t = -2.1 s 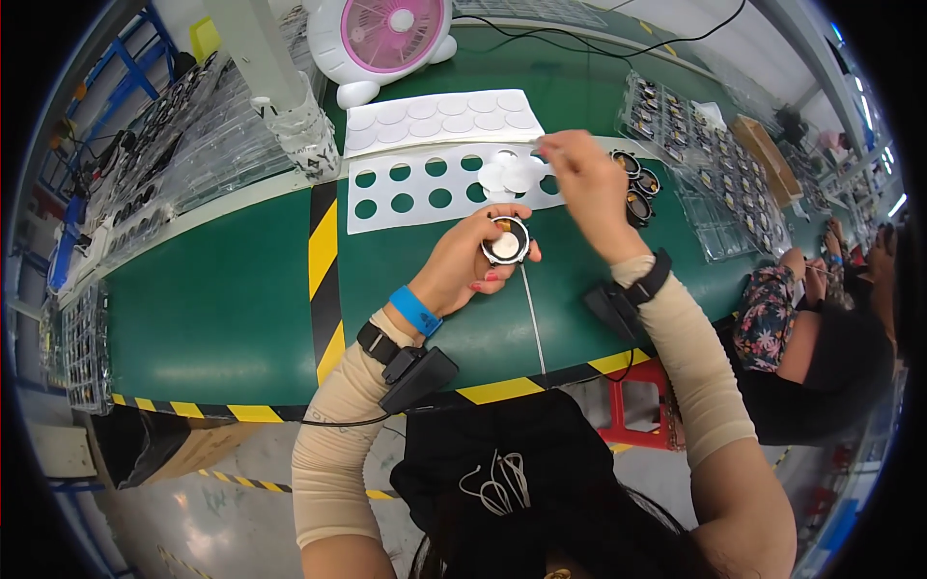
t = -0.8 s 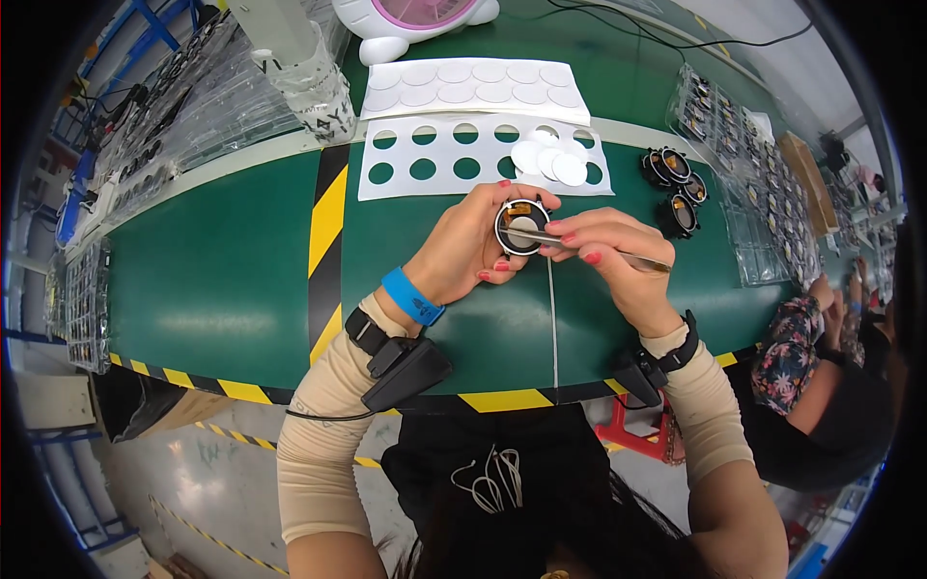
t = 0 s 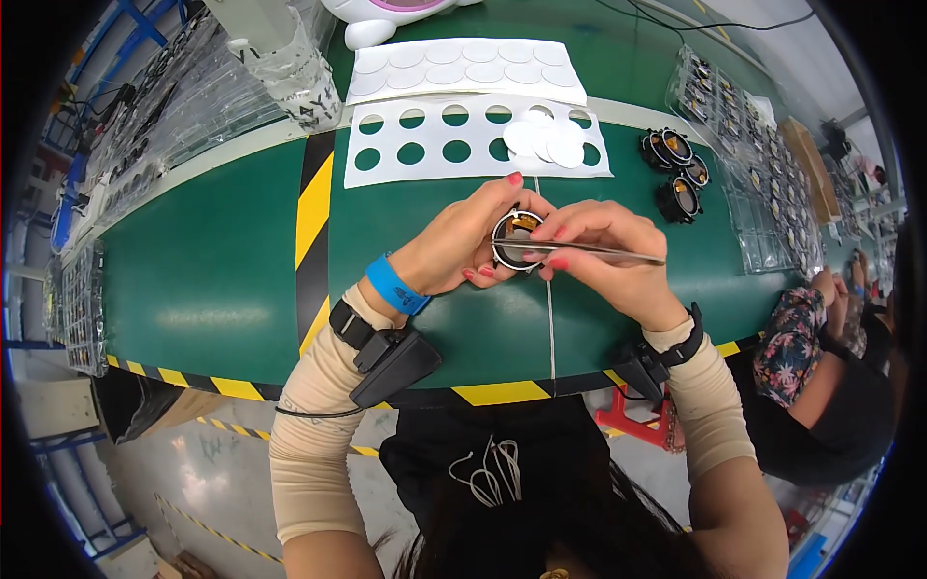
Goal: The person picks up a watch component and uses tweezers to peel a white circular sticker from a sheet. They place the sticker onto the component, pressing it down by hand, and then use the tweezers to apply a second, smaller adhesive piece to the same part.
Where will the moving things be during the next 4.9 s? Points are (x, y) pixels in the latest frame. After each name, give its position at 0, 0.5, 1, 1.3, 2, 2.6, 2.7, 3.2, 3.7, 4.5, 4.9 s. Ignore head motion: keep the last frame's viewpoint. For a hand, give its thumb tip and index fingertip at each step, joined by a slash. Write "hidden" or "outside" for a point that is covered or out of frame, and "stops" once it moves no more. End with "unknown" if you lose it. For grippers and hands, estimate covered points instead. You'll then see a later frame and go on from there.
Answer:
round black watch case: (520, 240) (521, 241) (518, 237) (521, 233) (530, 192) (531, 194) (529, 193) (528, 187) (529, 191) (540, 193) (543, 197)
metal tweezers: (579, 250) (587, 250) (593, 244) (595, 237) (601, 220) (602, 219) (602, 219) (600, 214) (600, 213) (616, 222) (616, 237)
left hand: (511, 172)/(548, 224) (514, 170)/(551, 229) (511, 168)/(553, 223) (509, 167)/(554, 216) (499, 183)/(543, 163) (507, 196)/(543, 162) (503, 185)/(541, 160) (503, 188)/(534, 154) (520, 188)/(542, 155) (531, 203)/(542, 155) (544, 233)/(538, 161)
right hand: (559, 254)/(554, 249) (566, 245)/(553, 234) (567, 236)/(552, 227) (571, 226)/(558, 219) (586, 207)/(572, 187) (582, 209)/(572, 188) (581, 211)/(572, 189) (585, 205)/(575, 185) (580, 209)/(572, 183) (591, 209)/(582, 191) (594, 217)/(584, 197)

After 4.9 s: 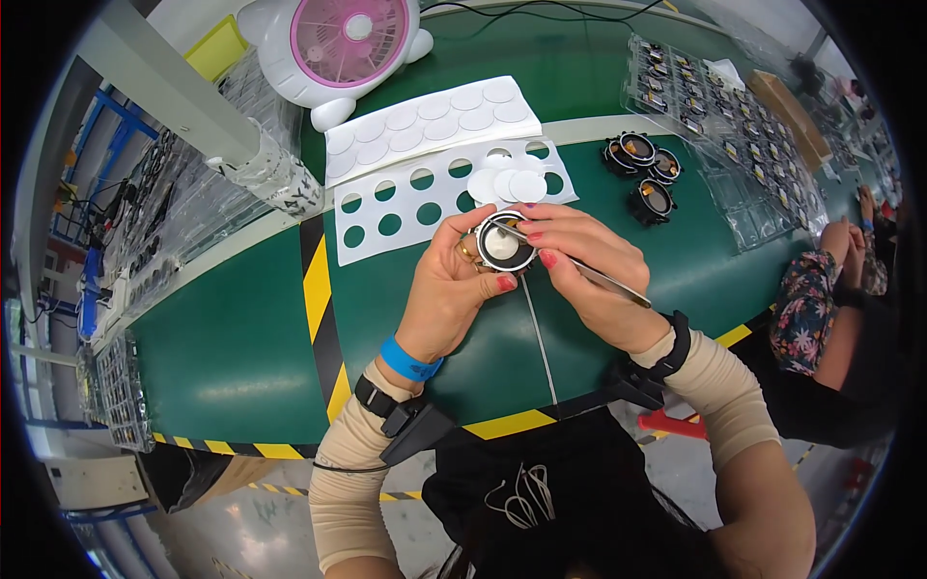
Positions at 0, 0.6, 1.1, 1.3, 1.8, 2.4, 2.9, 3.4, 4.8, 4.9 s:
round black watch case: (505, 242) (501, 240) (495, 239) (500, 240) (510, 242) (522, 243) (511, 225) (494, 227) stops
metal tweezers: (577, 265) (569, 269) (570, 260) (568, 264) (572, 276) (612, 264) (594, 255) (580, 236) (567, 261) (567, 260)
left hand: (512, 276)/(495, 209) (481, 251)/(490, 204) (486, 250)/(490, 203) (486, 253)/(498, 207) (493, 261)/(506, 212) (511, 240)/(529, 199) (482, 207)/(513, 184) (458, 198)/(504, 193) (473, 244)/(496, 205) (475, 245)/(494, 202)
right hand: (553, 250)/(536, 237) (549, 251)/(534, 235) (550, 246)/(538, 229) (547, 247)/(536, 231) (542, 257)/(532, 241) (571, 238)/(553, 223) (558, 232)/(536, 215) (555, 229)/(538, 211) (538, 245)/(527, 224) (537, 244)/(529, 223)

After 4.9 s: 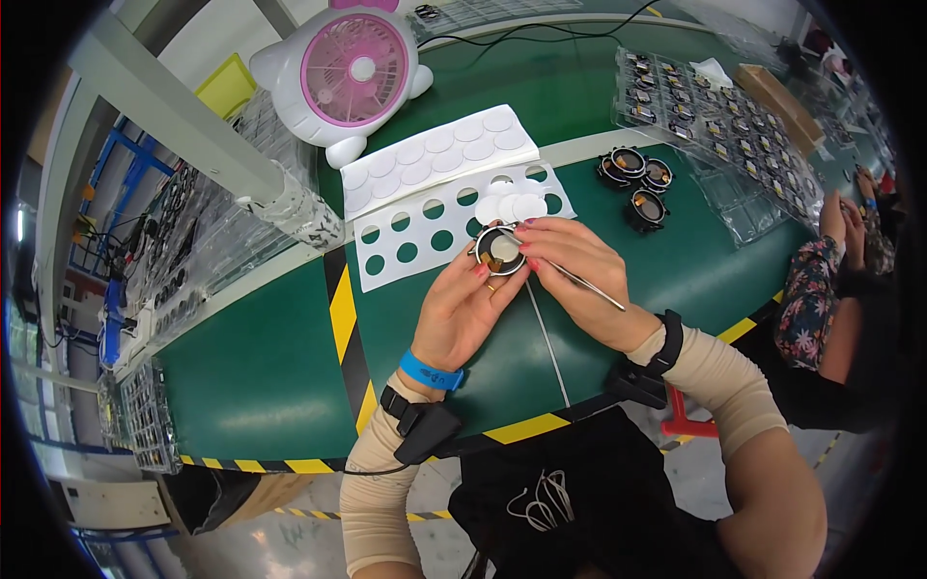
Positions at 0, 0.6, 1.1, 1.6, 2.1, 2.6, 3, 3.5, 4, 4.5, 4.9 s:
round black watch case: (500, 250) (477, 238) (494, 250) (683, 190) (690, 200) stops
metal tweezers: (566, 274) (563, 273) (524, 288) (686, 214) (643, 221) (549, 314) (479, 150) (465, 134) (465, 139) (468, 124) (579, 436)
round black watch case: (647, 207) (647, 207) (647, 207) (647, 207) (648, 206) (548, 295) (522, 310) (421, 321) stops
sheet of white round stickers: (436, 155) (436, 155) (436, 155) (436, 155) (436, 155) (436, 155) (436, 155) (421, 156) (423, 157) (410, 143) (499, 399)
left hand: (483, 266)/(498, 226) (473, 256)/(475, 215) (459, 249)/(483, 231) (491, 260)/(511, 244) (489, 260)/(507, 241) (446, 240)/(460, 218) (507, 288)/(517, 263) (431, 344)/(427, 314) (492, 409)/(491, 381) (515, 441)/(525, 421) (539, 423)/(544, 384)
right hand: (538, 261)/(529, 243) (540, 262)/(529, 247) (538, 265)/(520, 240) (685, 203)/(684, 193) (640, 225)/(651, 204) (555, 318)/(557, 299) (494, 159)/(496, 157) (474, 150)/(488, 136) (476, 158)/(486, 145) (478, 133)/(493, 131) (599, 425)/(592, 416)

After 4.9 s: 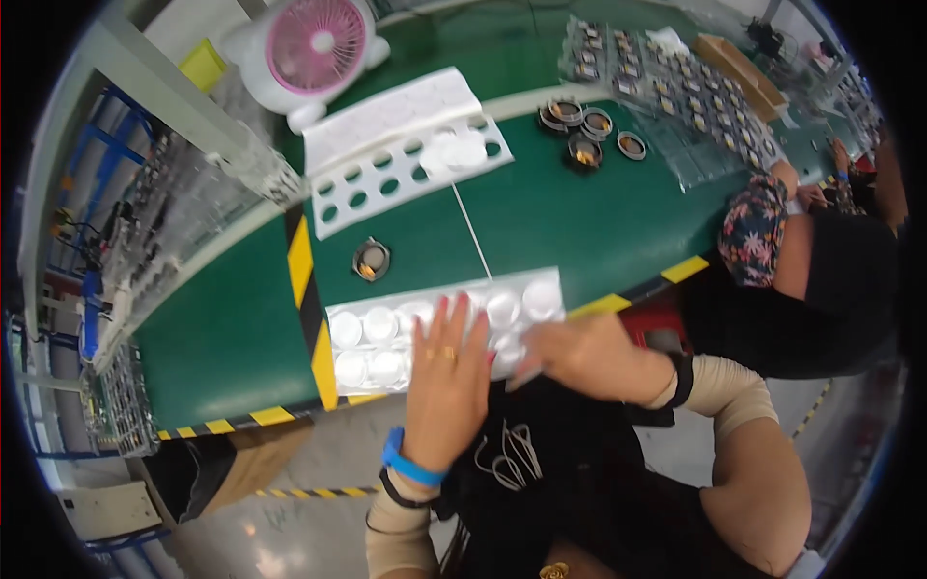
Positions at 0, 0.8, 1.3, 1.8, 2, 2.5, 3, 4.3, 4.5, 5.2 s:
metal tweezers: (527, 373) (546, 247) (567, 227) (527, 299) (531, 285) (545, 250) (448, 273) (464, 172) (460, 169) (443, 173)
round black watch case: (371, 261) (371, 261) (371, 261) (371, 261) (371, 261) (371, 261) (381, 264) (402, 221) (400, 209) (408, 218)
sheet of white round stickers: (442, 333) (453, 323) (356, 297) (433, 342) (438, 344) (441, 323) (463, 328) stops
white circular sticker: hidden hidden hidden (518, 300) (518, 300) (527, 257) (436, 305) (428, 174) (424, 177) (417, 193)
left hand: (483, 357)/(482, 314) (475, 348)/(466, 305) (367, 314)/(342, 301) (464, 355)/(447, 314) (478, 354)/(459, 315) (483, 324)/(455, 284) (383, 262)/(360, 256) (403, 216)/(420, 207) (395, 199)/(417, 192) (407, 210)/(417, 195)
right hand: (547, 362)/(539, 352) (539, 268)/(520, 246) (540, 275)/(515, 232) (527, 319)/(489, 276) (531, 311)/(495, 270) (547, 259)/(529, 238) (447, 301)/(456, 305) (440, 171)/(441, 182) (435, 174)/(437, 188) (424, 195)/(429, 208)

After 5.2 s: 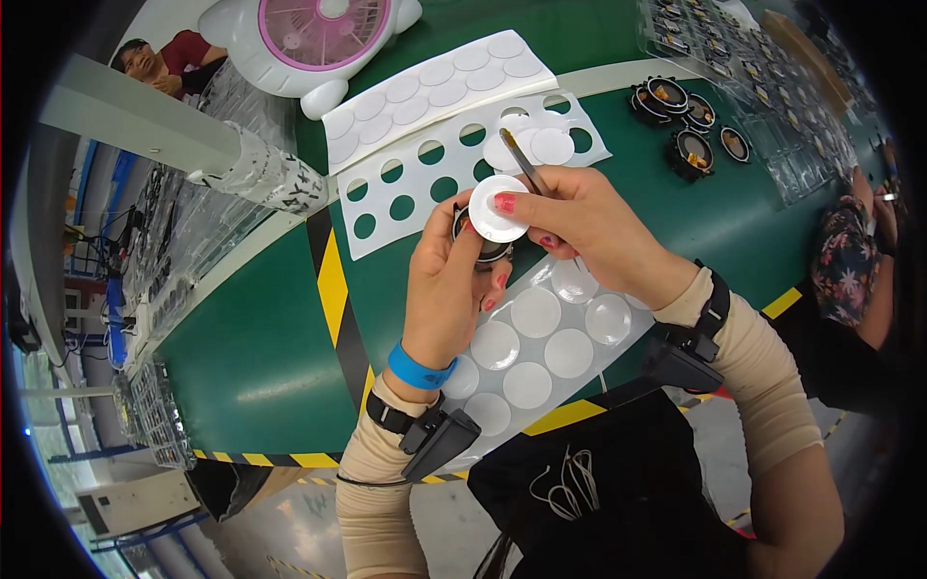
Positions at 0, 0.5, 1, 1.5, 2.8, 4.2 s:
metal tweezers: (527, 168) (519, 177) (531, 183) (530, 201) (541, 214) (541, 210)
round black watch case: (479, 236) (486, 234) (512, 250) stops
white circular sticker: (500, 208) (495, 217) (507, 220) (507, 238) (509, 250) (506, 250)
left hand: (475, 218)/(485, 194) (480, 225)/(487, 196) (533, 289)/(519, 200) (529, 292)/(503, 193) (534, 298)/(510, 195) (535, 296)/(516, 195)
right hand: (502, 202)/(506, 216) (499, 218)/(504, 231) (509, 224)/(509, 223) (508, 246)/(514, 236) (515, 255)/(509, 231) (515, 255)/(518, 241)

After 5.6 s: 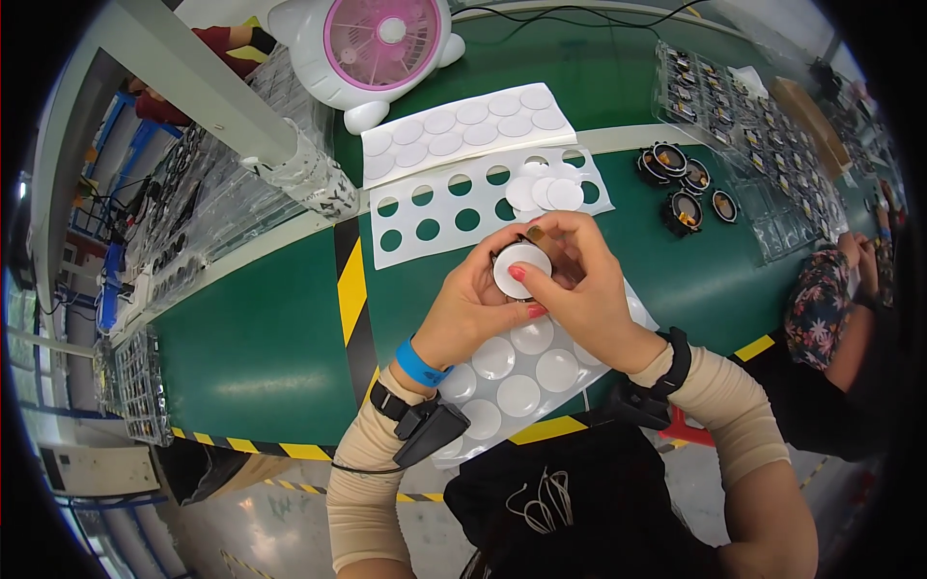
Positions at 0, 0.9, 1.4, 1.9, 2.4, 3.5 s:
metal tweezers: (553, 249) (551, 226) (606, 233) (565, 265) (555, 222) hidden
round black watch case: (521, 269) (498, 256) (478, 257) (484, 258) (502, 273) (482, 244)
white circular sticker: (521, 271) (498, 258) (478, 257) (482, 259) (478, 255) hidden
left hand: (537, 311)/(529, 228) (511, 268)/(508, 222) (477, 238)/(490, 228) (449, 223)/(489, 228) (475, 229)/(518, 244) (458, 226)/(495, 206)
right hand: (524, 270)/(537, 235) (543, 238)/(540, 210) (611, 201)/(569, 224) (553, 249)/(537, 263) (582, 182)/(547, 217) (508, 271)/(509, 261)

